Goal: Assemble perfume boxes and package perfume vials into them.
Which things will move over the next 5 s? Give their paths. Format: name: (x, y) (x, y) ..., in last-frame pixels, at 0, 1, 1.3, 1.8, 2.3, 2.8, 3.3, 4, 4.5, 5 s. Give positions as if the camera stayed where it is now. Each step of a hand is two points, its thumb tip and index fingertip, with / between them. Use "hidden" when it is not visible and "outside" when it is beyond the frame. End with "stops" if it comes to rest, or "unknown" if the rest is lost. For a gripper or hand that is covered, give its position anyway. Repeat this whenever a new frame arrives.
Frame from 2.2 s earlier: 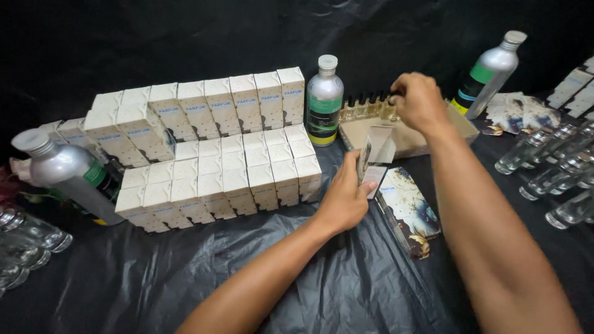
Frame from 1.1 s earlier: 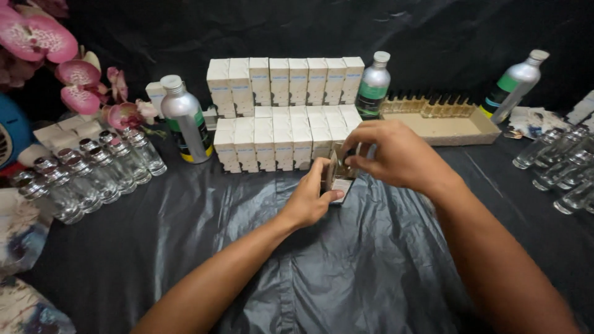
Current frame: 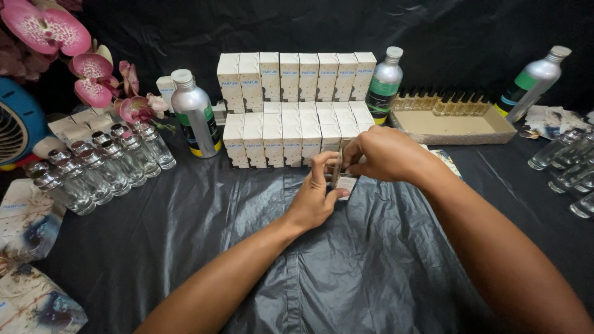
printed perfume box: (343, 176) (346, 179) (345, 178) (345, 179) (345, 179) (349, 177) (345, 176) (279, 86) (272, 89) (272, 91)
left hand: (347, 188)/(337, 153) (348, 187)/(342, 155) (348, 188)/(350, 162) (348, 181)/(342, 165) (347, 181)/(345, 166) (357, 187)/(347, 163) (347, 182)/(341, 154) (265, 75)/(266, 52) (257, 92)/(265, 58) (266, 82)/(269, 62)
right hand: (351, 170)/(348, 170) (359, 173)/(352, 156) (360, 173)/(355, 165) (350, 163)/(350, 161) (346, 170)/(353, 168) (353, 176)/(350, 166) (348, 177)/(346, 159) (285, 86)/(283, 70) (281, 88)/(275, 73) (279, 87)/(275, 72)

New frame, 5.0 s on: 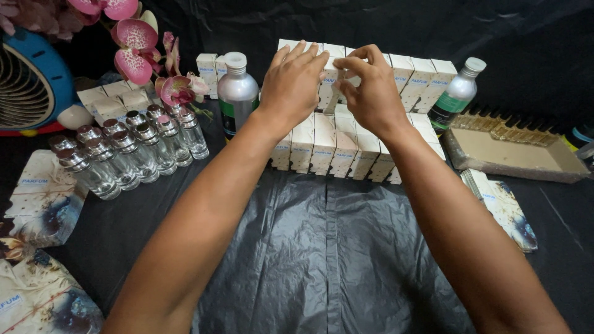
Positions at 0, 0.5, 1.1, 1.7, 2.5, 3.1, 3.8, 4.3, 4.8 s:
printed perfume box: (329, 86) (337, 80) (349, 71) stops
printed perfume box: (507, 210) (507, 210) (507, 210) (501, 215) (559, 156) (495, 109) (496, 93) (501, 91) (501, 94)
left hand: (320, 74)/(327, 52) (343, 66)/(351, 50) (481, 177)/(485, 166) (490, 205)/(482, 201) (568, 165)/(530, 142) (488, 116)/(478, 99) (464, 98)/(458, 79) (469, 92)/(460, 96) (471, 86)/(463, 74)
right hand: (337, 82)/(335, 65) (357, 74)/(361, 68) (495, 170)/(499, 166) (490, 208)/(508, 205) (527, 198)/(543, 130) (474, 136)/(533, 61) (484, 105)/(491, 95) (476, 92)/(505, 109) (498, 105)/(496, 103)

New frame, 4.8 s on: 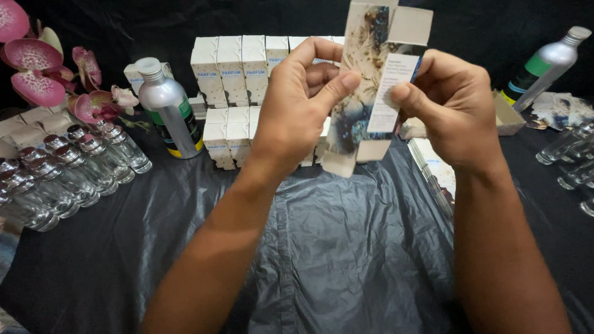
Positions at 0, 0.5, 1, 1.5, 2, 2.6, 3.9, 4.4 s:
printed perfume box: (375, 83) (367, 81) (368, 101) (382, 133) (383, 140) stops
left hand: (362, 75)/(353, 64) (377, 95)/(336, 52) (374, 118)/(369, 88) (386, 158)/(383, 126) (388, 163)/(380, 136) stops
right hand: (394, 89)/(398, 87) (367, 99)/(408, 45) (430, 50)/(443, 46) (424, 55)/(416, 76) (388, 91)/(394, 89) (391, 92)/(391, 87) (404, 96)/(390, 88) (400, 102)/(390, 87)

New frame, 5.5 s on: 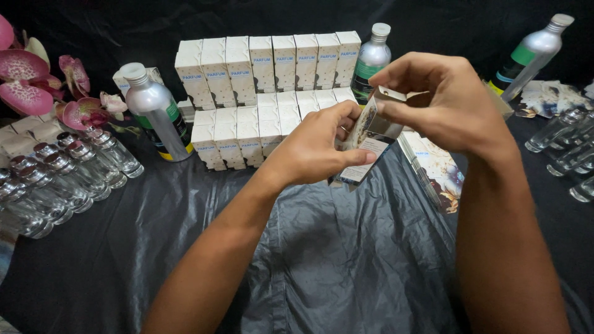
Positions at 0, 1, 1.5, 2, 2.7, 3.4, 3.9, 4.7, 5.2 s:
printed perfume box: (369, 138) (377, 155) (373, 142) (369, 146) (372, 146) (372, 147) (373, 150) (376, 123) (368, 121)
left hand: (374, 159)/(370, 130) (359, 176)/(358, 122) (367, 168)/(370, 140) (372, 162)/(369, 133) (374, 160)/(374, 127) (376, 162)/(380, 126) (376, 163)/(380, 126) (374, 147)/(366, 86) (371, 136)/(372, 80)
right hand: (374, 108)/(373, 86) (373, 173)/(366, 118) (394, 80)/(385, 88) (390, 99)/(378, 88) (388, 96)/(379, 90) (377, 96)/(379, 93) (377, 98)/(378, 96) (420, 64)/(433, 56) (400, 108)/(378, 101)

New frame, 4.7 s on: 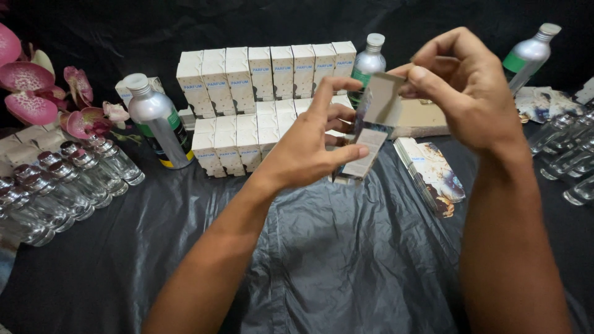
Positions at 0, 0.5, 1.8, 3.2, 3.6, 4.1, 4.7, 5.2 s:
printed perfume box: (370, 128) (362, 127) (356, 142) (408, 141) (406, 138) (401, 142) (352, 157) (317, 164)
black-capped perfume vial: hidden hidden hidden (432, 99) (432, 99) (416, 97) (381, 74) (314, 147)
left hand: (369, 151)/(360, 93) (366, 141)/(365, 88) (362, 140)/(350, 98) (415, 161)/(397, 140) (409, 158)/(394, 143) (402, 163)/(393, 142) (357, 178)/(346, 157) (327, 181)/(314, 159)
right hand: (411, 72)/(423, 65) (393, 114)/(371, 108) (375, 111)/(376, 101) (441, 79)/(442, 83) (428, 95)/(423, 79) (427, 93)/(422, 87) (402, 73)/(402, 54) (330, 142)/(322, 136)

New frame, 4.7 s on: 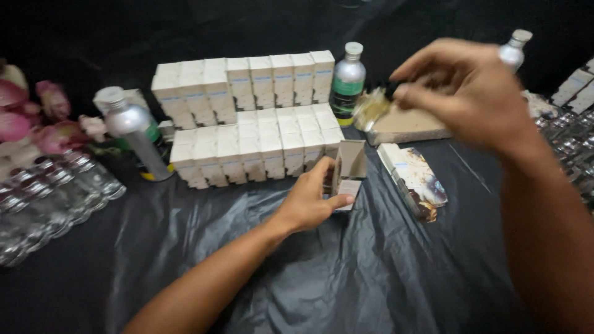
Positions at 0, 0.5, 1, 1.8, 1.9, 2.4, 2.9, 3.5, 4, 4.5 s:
printed perfume box: (346, 176) (311, 184) (303, 185) (306, 181) (307, 181) (307, 183) (304, 187) (303, 189) (310, 190) (291, 133)
black-capped perfume vial: (374, 109) (307, 179) hidden hidden hidden hidden hidden hidden hidden hidden
left hand: (353, 198)/(341, 176) (322, 201)/(308, 179) (313, 200)/(301, 182) (310, 194)/(289, 158) (309, 193)/(293, 160) (308, 192)/(307, 172) (307, 187)/(298, 173) (303, 186)/(301, 177) (315, 198)/(309, 167) (258, 128)/(259, 116)
right hand: (395, 96)/(394, 78) (324, 165)/(316, 158) (305, 185)/(308, 183) (321, 176)/(326, 158) (317, 188)/(317, 160) (326, 168)/(325, 161) (306, 173)/(307, 169) (309, 189)/(306, 182) (306, 202)/(311, 176) (301, 132)/(299, 113)

